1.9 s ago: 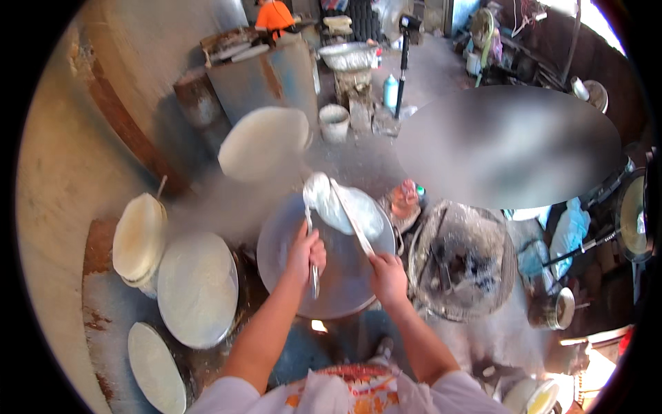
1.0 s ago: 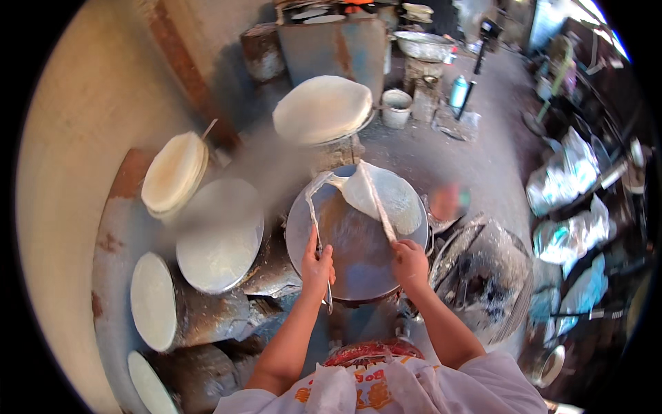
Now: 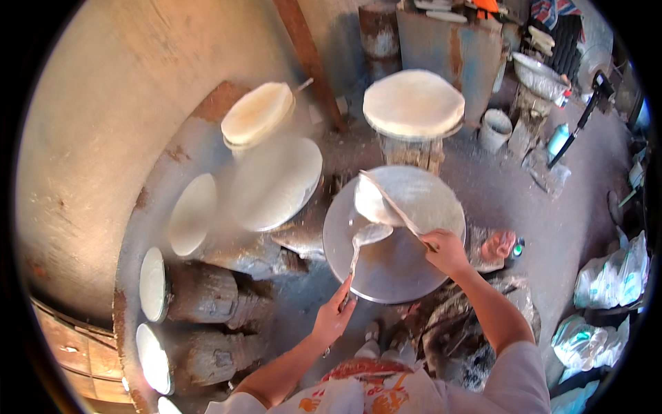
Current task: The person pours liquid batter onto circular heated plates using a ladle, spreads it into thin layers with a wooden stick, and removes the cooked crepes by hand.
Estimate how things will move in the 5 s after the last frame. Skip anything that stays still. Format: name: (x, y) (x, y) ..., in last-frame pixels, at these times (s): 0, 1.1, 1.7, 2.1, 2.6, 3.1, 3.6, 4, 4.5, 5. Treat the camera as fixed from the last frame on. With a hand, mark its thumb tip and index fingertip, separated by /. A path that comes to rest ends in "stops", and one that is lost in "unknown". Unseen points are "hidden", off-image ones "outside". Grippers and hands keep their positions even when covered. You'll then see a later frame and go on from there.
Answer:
metal ladle: (352, 274) (318, 302) (298, 294) (242, 267) (228, 278) (276, 275) (338, 274) (368, 267) (378, 269) (367, 257)
flat wooden spreading stick: (399, 212) (387, 248) (399, 287) (329, 266) (373, 291) (422, 287) (428, 288) (444, 247) (449, 263) (420, 270)
left hand: (352, 305)/(344, 280) (319, 335)/(314, 311) (298, 319)/(294, 287) (248, 300)/(246, 268) (231, 311)/(229, 277) (276, 321)/(273, 284) (342, 300)/(336, 260) (371, 293)/(367, 254) (388, 272)/(392, 247) (372, 257)/(372, 249)
right hand: (433, 250)/(426, 240) (440, 256)/(428, 249) (441, 322)/(435, 314) (327, 283)/(333, 278) (352, 307)/(362, 299) (415, 313)/(419, 300) (429, 316)/(424, 309) (449, 283)/(450, 271) (455, 311)/(460, 297) (441, 307)/(442, 295)

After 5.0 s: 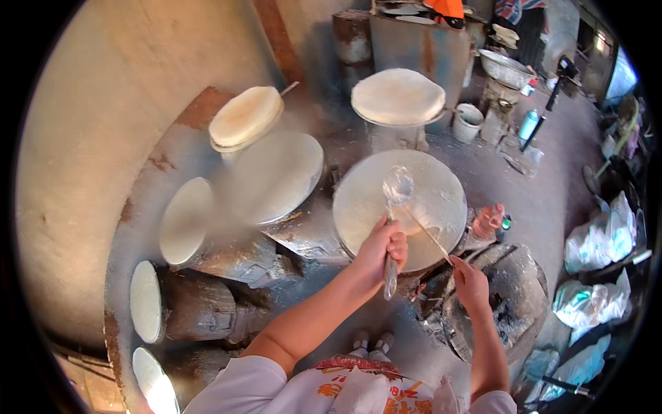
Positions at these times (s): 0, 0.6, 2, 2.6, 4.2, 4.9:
metal ladle: (392, 223) (353, 257) (243, 189) outside hidden hidden
flat wooden spreading stick: (432, 239) (431, 228) (287, 187) outside (174, 391) (165, 324)
left hand: (398, 220)/(394, 215) (365, 254)/(355, 275) (229, 172)/(228, 186) unknown
right hand: (459, 270)/(457, 260) (446, 283)/(445, 275) (329, 200)/(325, 192) (275, 389)/(266, 395) (174, 372)/(173, 370) (168, 304)/(161, 302)

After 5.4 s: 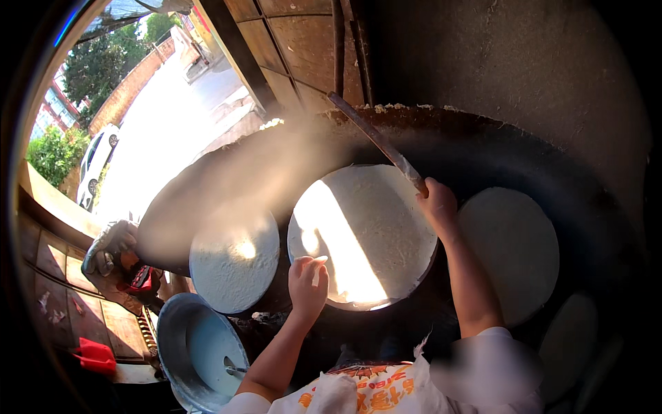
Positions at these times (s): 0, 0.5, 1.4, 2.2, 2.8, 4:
metal ladle: (234, 368) hidden hidden hidden hidden (217, 390)
flat wooden spreading stick: (383, 147) (336, 134) hidden hidden (565, 392) (235, 353)
thin round cooked crepe: (362, 234) (351, 232) (550, 369) hidden hidden hidden
left hand: (322, 270)/(322, 262) (296, 181)/(296, 169) (599, 318)/(595, 314) (598, 346)/(601, 347) (531, 347)/(542, 328) (243, 385)/(235, 377)
right hand: (419, 195)/(427, 194) (403, 212)/(414, 214) (563, 397)/(564, 398) unknown

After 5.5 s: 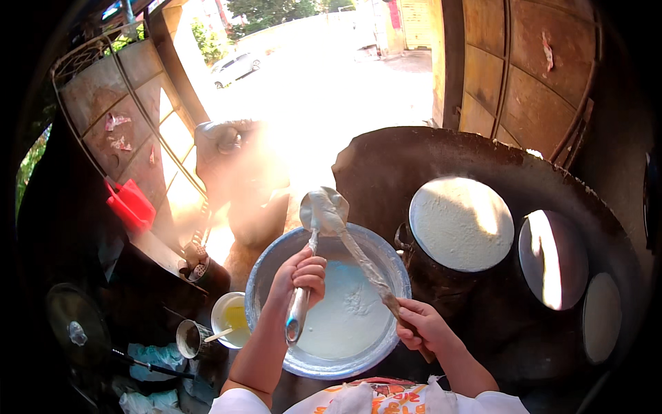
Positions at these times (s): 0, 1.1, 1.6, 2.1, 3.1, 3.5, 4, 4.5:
metal ladle: (311, 248) (569, 271) (561, 245) (536, 233) (538, 234) (538, 243) (540, 247) (529, 268)
flat wooden spreading stick: (374, 279) (546, 323) (574, 293) (569, 268) (562, 268) (561, 240) (571, 240) (552, 260)
left hand: (308, 241)/(301, 258) (568, 263)/(570, 266) (567, 241)/(570, 241) (538, 236)/(540, 231) (543, 234)/(540, 223) (543, 243)/(535, 229) (544, 249)/(535, 234) (535, 275)/(525, 258)
right hand: (404, 307)/(389, 299) (525, 336)/(534, 331) (550, 318)/(558, 311) (547, 301)/(555, 292) (547, 306)/(554, 295) (559, 276)/(559, 266) (573, 266)/(571, 267) (564, 262)/(562, 263)

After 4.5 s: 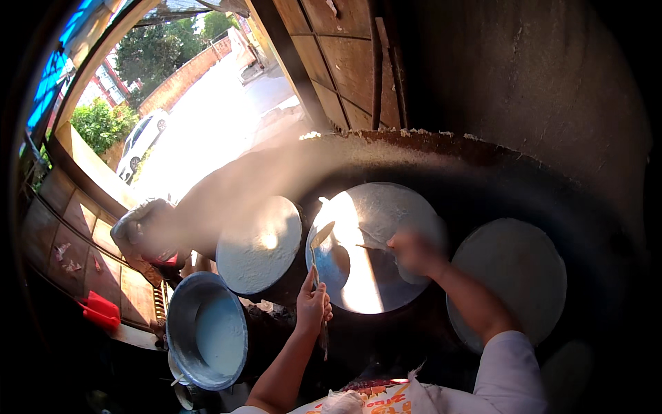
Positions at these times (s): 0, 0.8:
metal ladle: (316, 274) (353, 313)
flat wooden spreading stick: (374, 246) (349, 250)
left hand: (323, 282)/(313, 263) (357, 346)/(349, 317)

